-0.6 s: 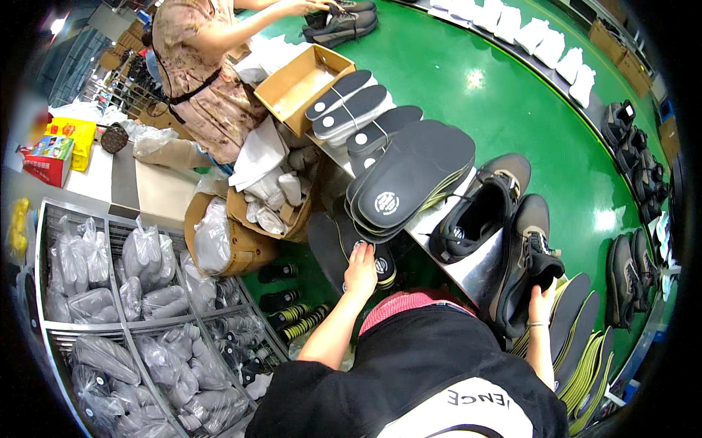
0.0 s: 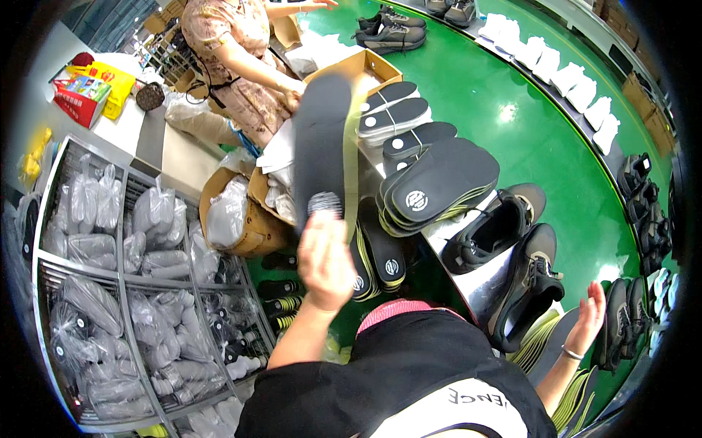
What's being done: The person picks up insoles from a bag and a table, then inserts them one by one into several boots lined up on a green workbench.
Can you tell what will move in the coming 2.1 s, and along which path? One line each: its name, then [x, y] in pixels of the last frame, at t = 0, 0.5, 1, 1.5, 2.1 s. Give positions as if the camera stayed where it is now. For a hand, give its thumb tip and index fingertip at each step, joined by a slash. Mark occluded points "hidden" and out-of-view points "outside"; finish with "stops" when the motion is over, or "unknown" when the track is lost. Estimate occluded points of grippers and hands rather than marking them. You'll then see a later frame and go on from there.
black insole with yellow-green edge: [326, 157] [605, 283] [529, 281] [533, 280] [545, 322]
left hand: [348, 239]/[344, 226] [530, 324]/[539, 281] [530, 284]/[536, 269] [532, 277]/[536, 268] [541, 277]/[546, 266]
right hand: [589, 303]/[596, 282] [580, 324]/[586, 299] [520, 325]/[547, 314] [520, 316]/[541, 313] [531, 349]/[536, 351]

